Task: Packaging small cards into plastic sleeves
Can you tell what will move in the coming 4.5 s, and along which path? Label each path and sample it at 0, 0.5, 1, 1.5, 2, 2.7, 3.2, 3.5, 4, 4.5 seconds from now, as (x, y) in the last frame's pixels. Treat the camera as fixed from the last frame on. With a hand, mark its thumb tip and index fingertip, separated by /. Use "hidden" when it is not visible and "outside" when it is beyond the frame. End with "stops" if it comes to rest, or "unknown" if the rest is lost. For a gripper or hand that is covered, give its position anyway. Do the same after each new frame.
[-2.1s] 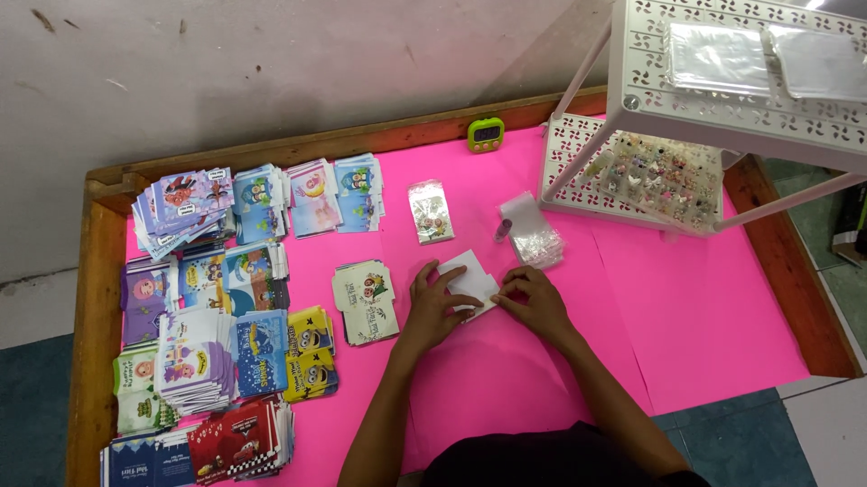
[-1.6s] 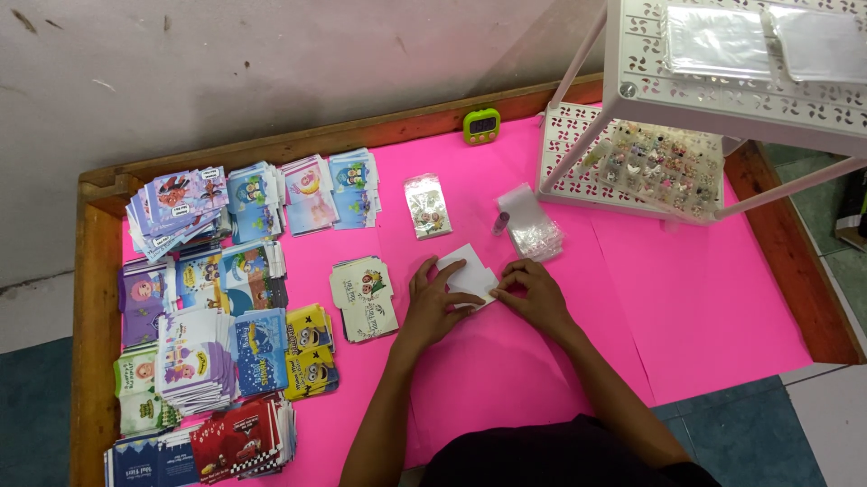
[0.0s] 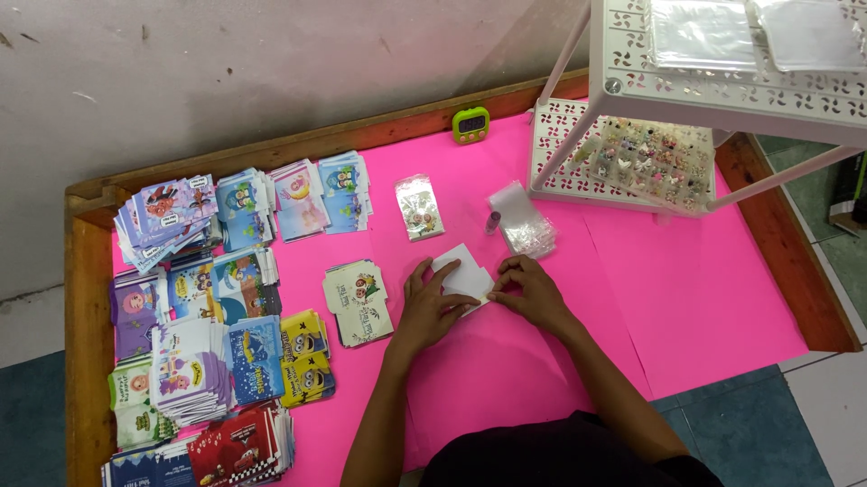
right hand: (492, 298)/(497, 290) (492, 297)/(497, 289) (499, 288)/(502, 279) (491, 299)/(500, 279) (490, 298)/(501, 278) (496, 297)/(502, 279) (481, 314)/(495, 321) (467, 319)/(484, 329) (479, 316)/(490, 324) (496, 306)/(506, 315)

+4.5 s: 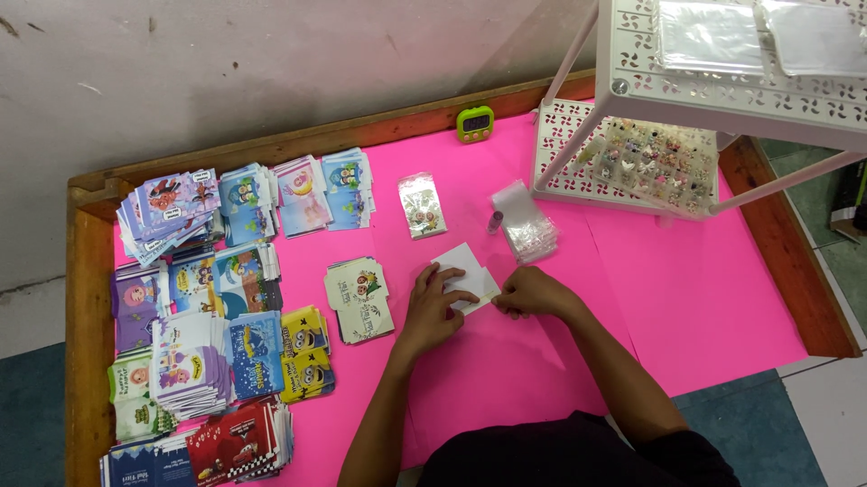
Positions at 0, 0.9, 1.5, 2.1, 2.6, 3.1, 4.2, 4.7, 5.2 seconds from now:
left hand: (458, 317)/(475, 302) (459, 316)/(474, 301) (456, 316)/(473, 303) (458, 317)/(472, 302) (458, 318)/(473, 302) (458, 318)/(476, 288) (477, 282)/(480, 266) (477, 281)/(482, 274) (473, 284)/(482, 273)
right hand: (498, 306)/(508, 315) (471, 317)/(482, 326) (503, 304)/(512, 310) (475, 314)/(485, 321) (499, 302)/(505, 310) (486, 310)/(497, 314) (489, 291)/(488, 265) (499, 281)/(489, 264) (501, 291)/(490, 271)

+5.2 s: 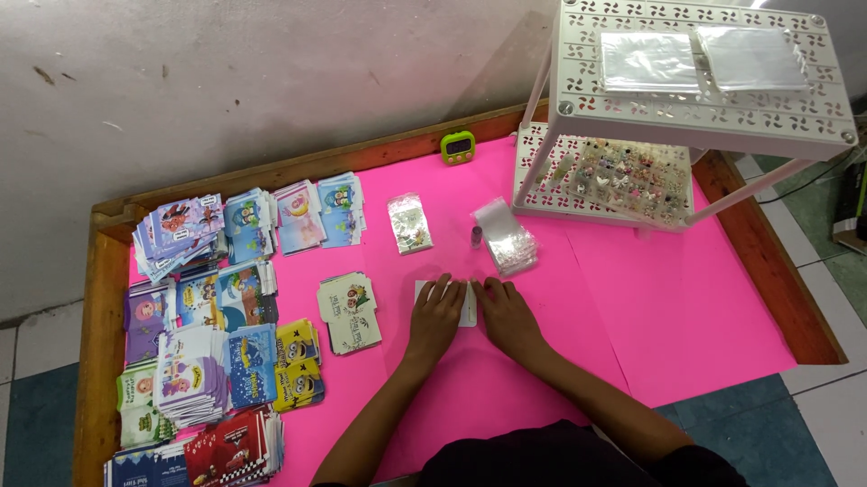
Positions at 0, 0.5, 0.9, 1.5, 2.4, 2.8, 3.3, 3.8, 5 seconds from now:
left hand: (456, 296)/(464, 285) (456, 293)/(457, 284) (454, 295)/(457, 285) (451, 303)/(453, 287) (447, 307)/(451, 294) (448, 310)/(453, 289) (447, 309)/(451, 286) (448, 311)/(451, 289) (449, 290)/(445, 292)
right hand: (484, 303)/(473, 284) (488, 308)/(471, 284) (488, 308)/(466, 282) (500, 301)/(476, 286) (451, 283)/(461, 294) (457, 286)/(467, 293) (483, 284)/(490, 293) (462, 285)/(472, 294) (461, 284)/(460, 281)

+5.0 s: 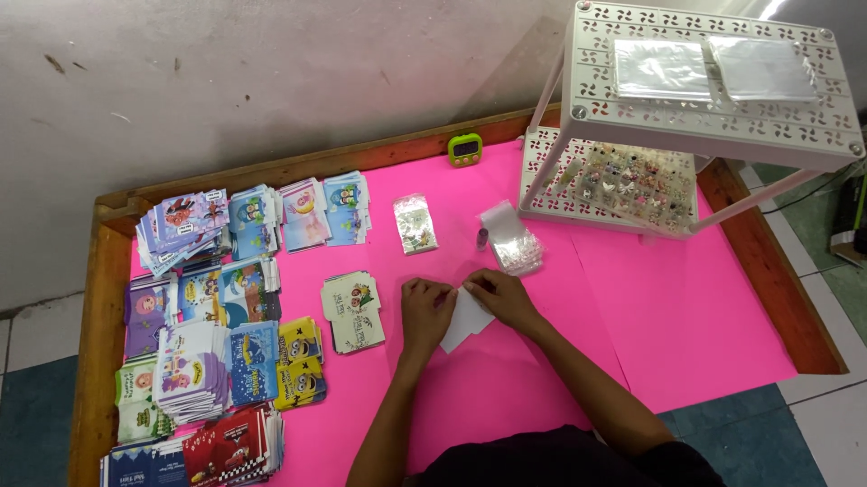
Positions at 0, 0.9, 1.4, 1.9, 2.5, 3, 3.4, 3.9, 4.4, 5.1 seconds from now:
white printed card envelope: (462, 317) (472, 328) (477, 326) (472, 322) (458, 324) (450, 314) (450, 301) (466, 290) (471, 286) (475, 285)
left hand: (455, 290)/(450, 292) (458, 308)/(456, 306) (464, 308)/(459, 301) (462, 296)/(457, 294) (443, 289)/(441, 291) (424, 284)/(426, 284) (429, 281)/(422, 268) (450, 307)/(443, 265) (466, 308)/(448, 268) (461, 295)/(455, 286)
right hand: (467, 284)/(466, 281) (474, 291)/(473, 290) (480, 287)/(478, 288) (476, 292)/(473, 291) (475, 300)/(475, 296) (485, 287)/(483, 280) (467, 311)/(458, 305) (472, 299)/(478, 286) (476, 291)/(485, 282) (488, 284)/(503, 264)

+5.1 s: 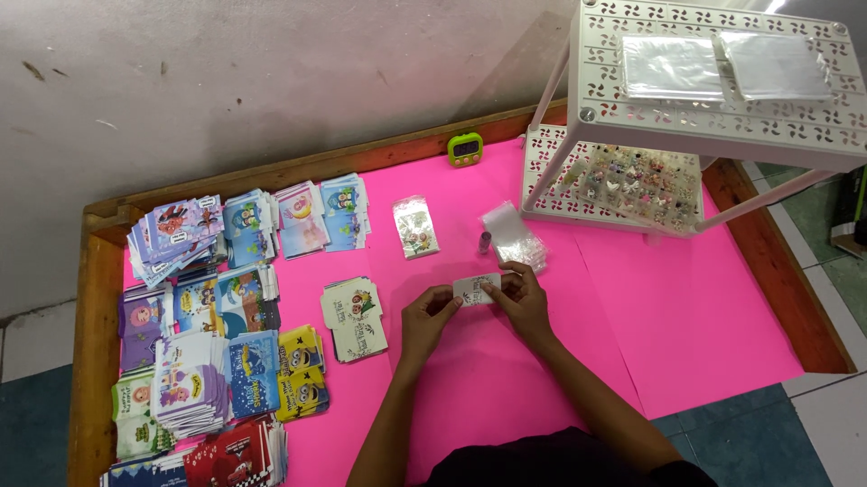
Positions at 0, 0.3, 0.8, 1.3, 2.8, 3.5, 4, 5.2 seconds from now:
left hand: (463, 299)/(456, 290) (459, 300)/(445, 281) (458, 297)/(441, 279) (460, 297)/(466, 284) (458, 297)/(463, 284) (463, 299)/(470, 287) (466, 300)/(472, 288) (463, 297)/(461, 298)
right hand: (490, 287)/(504, 266) (488, 287)/(503, 267) (490, 287)/(503, 269) (490, 288)/(503, 269) (479, 304)/(486, 264) (474, 312)/(487, 260) (475, 316)/(485, 260) (479, 302)/(488, 262)

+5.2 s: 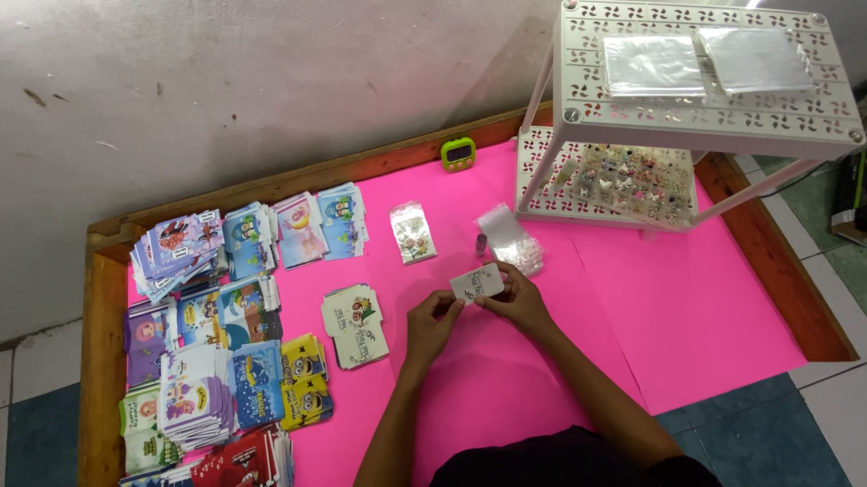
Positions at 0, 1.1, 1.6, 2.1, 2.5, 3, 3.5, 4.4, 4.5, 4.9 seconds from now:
white printed card envelope: (477, 284) (479, 285) (474, 284) (469, 281) (471, 302) (470, 314) (472, 321) (468, 317) (468, 317) (445, 306)
left hand: (461, 299)/(460, 300) (459, 296)/(457, 296) (455, 294)/(455, 295) (446, 292)/(446, 288) (438, 291)/(440, 276) (460, 297)/(455, 297) (458, 299)/(458, 298) (455, 294)/(453, 295) (458, 295)/(455, 297) (429, 289)/(430, 289)
right hand: (477, 303)/(485, 263) (475, 300)/(473, 270) (485, 289)/(471, 283) (493, 281)/(479, 263) (486, 290)/(474, 282) (467, 304)/(464, 297) (464, 303)/(462, 301) (469, 299)/(462, 296) (467, 301)/(462, 298) (473, 301)/(468, 301)

